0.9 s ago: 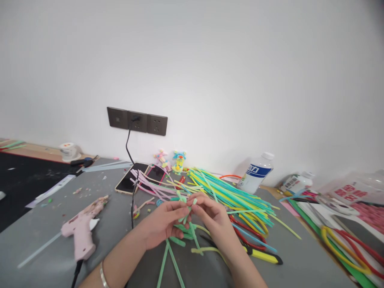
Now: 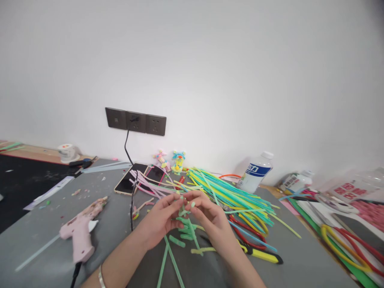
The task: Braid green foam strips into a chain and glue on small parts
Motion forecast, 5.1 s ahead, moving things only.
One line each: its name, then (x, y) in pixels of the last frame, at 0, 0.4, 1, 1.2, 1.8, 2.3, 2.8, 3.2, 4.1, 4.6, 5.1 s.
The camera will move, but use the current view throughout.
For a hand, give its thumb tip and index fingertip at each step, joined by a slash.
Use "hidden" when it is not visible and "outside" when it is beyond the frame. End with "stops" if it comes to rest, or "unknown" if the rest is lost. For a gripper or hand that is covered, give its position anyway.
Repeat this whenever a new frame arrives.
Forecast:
braided green strip chain: (184, 208) (181, 204) (186, 208) (187, 209) (190, 212) (186, 205) (189, 210) (191, 212) (190, 207) (188, 206) (188, 205)
left hand: (186, 199)/(187, 202) (177, 190)/(174, 191) (183, 196)/(179, 196) (189, 205)/(184, 202) (196, 213)/(189, 216) (188, 203)/(185, 205) (197, 221)/(192, 229) (197, 228)/(193, 235) (195, 220)/(189, 217) (190, 213)/(187, 218) (195, 212)/(183, 219)
right hand: (190, 205)/(186, 213) (194, 203)/(188, 208) (200, 199)/(195, 204) (202, 199)/(197, 200) (203, 198)/(200, 200) (201, 199)/(197, 202) (195, 205)/(193, 210) (193, 216)/(188, 224) (191, 204)/(193, 205) (191, 202)/(192, 202) (193, 202)/(193, 200)

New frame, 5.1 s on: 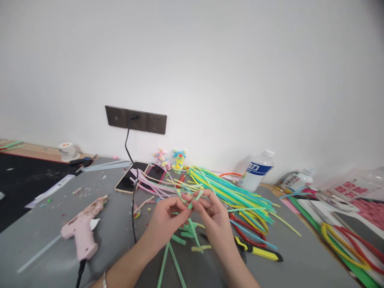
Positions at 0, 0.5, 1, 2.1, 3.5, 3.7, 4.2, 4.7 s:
left hand: (196, 211)/(184, 217) (194, 210)/(184, 213) (190, 200)/(186, 206) (191, 207)/(188, 203) (194, 207)/(188, 210) (192, 204)/(186, 206) (190, 203)/(184, 209) (191, 210)/(182, 216)
right hand: (193, 200)/(194, 199) (195, 199)/(199, 201) (199, 198)/(205, 199) (195, 199)/(197, 206) (200, 195)/(201, 203) (200, 197)/(200, 204) (199, 196)/(199, 204) (196, 199)/(196, 207)

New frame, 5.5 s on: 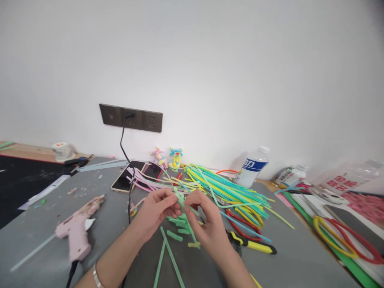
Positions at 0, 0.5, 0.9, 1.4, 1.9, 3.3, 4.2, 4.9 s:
braided green strip chain: (181, 200) (182, 200) (181, 200) (182, 200) (184, 206) (185, 210) (183, 205) (181, 205)
left hand: (182, 196)/(175, 205) (186, 200)/(180, 209) (180, 197)/(178, 209) (181, 198)/(179, 200) (183, 207)/(182, 206) (191, 221)/(186, 225) (186, 206)/(179, 209) (185, 206)/(178, 209)

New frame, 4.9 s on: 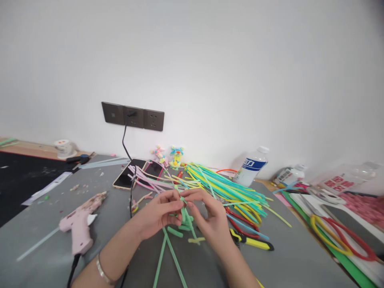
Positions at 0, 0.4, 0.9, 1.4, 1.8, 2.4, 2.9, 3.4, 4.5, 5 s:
light green fuzzy strip: (190, 222) (190, 222) (190, 222) (190, 222) (190, 222) (190, 222) (210, 198) (212, 195) (213, 195) (215, 194)
left hand: (186, 203)/(179, 206) (184, 198)/(177, 204) (185, 198)/(180, 197) (184, 203)/(184, 203) (183, 203)/(184, 206) (180, 198)/(181, 197) (179, 196)/(180, 195) (179, 197)/(179, 194) (180, 198)/(181, 198) (179, 199)/(181, 199)
right hand: (190, 203)/(185, 204) (187, 206)/(182, 203) (185, 201)/(181, 202) (186, 201)/(186, 204) (187, 202)/(186, 211) (183, 206)/(190, 214) (200, 188)/(206, 201) (197, 191)/(199, 196) (193, 195)/(192, 194) (194, 195)/(193, 195)

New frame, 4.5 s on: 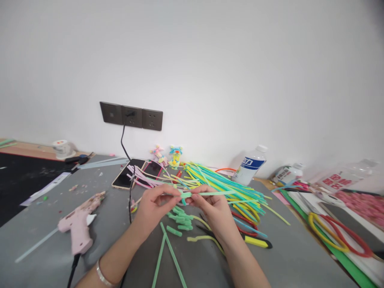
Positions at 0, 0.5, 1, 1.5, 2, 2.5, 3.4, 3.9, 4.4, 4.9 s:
light green fuzzy strip: (211, 194) (212, 192) (214, 193) (217, 195) (209, 202) (206, 209) (205, 201) (201, 195) (197, 193) (196, 190)
left hand: (179, 197)/(180, 197) (178, 198)/(180, 198) (179, 201)/(181, 205) (180, 202)/(182, 203) (187, 204)/(183, 210) (184, 197)/(179, 204) (177, 187)/(177, 194) (185, 199)/(181, 198) (182, 194)/(175, 200) (184, 197)/(177, 202)
right hand: (191, 194)/(191, 193) (192, 194)/(191, 194) (190, 194)/(192, 195) (197, 191)/(194, 192) (185, 202)/(182, 203) (186, 203)/(186, 205) (190, 197)/(187, 196) (188, 197)/(186, 198) (185, 200)/(184, 194) (186, 197)/(186, 196)

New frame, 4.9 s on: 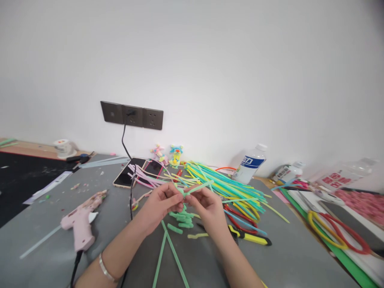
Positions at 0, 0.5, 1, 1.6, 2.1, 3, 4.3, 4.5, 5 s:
braided green strip chain: (182, 195) (183, 196) (183, 196) (184, 196) (184, 196) (184, 207) (183, 219) (184, 219) (184, 212)
light green fuzzy strip: (197, 189) (190, 184) (191, 184) (191, 185) (189, 182) (189, 194) (191, 202) (189, 199) (193, 193)
left hand: (185, 195)/(178, 200) (190, 201)/(179, 204) (189, 202)/(179, 207) (191, 202)/(180, 206) (190, 199)/(180, 204) (188, 211)/(185, 213) (187, 215)/(182, 222) (189, 216)/(180, 215) (190, 211)/(179, 211)
right hand: (187, 195)/(187, 195) (188, 194)/(186, 199) (188, 196)/(187, 200) (190, 195)/(189, 199) (189, 194)/(189, 195) (187, 204)/(185, 205) (188, 209)/(179, 208) (186, 207)/(183, 211) (189, 198)/(187, 201)

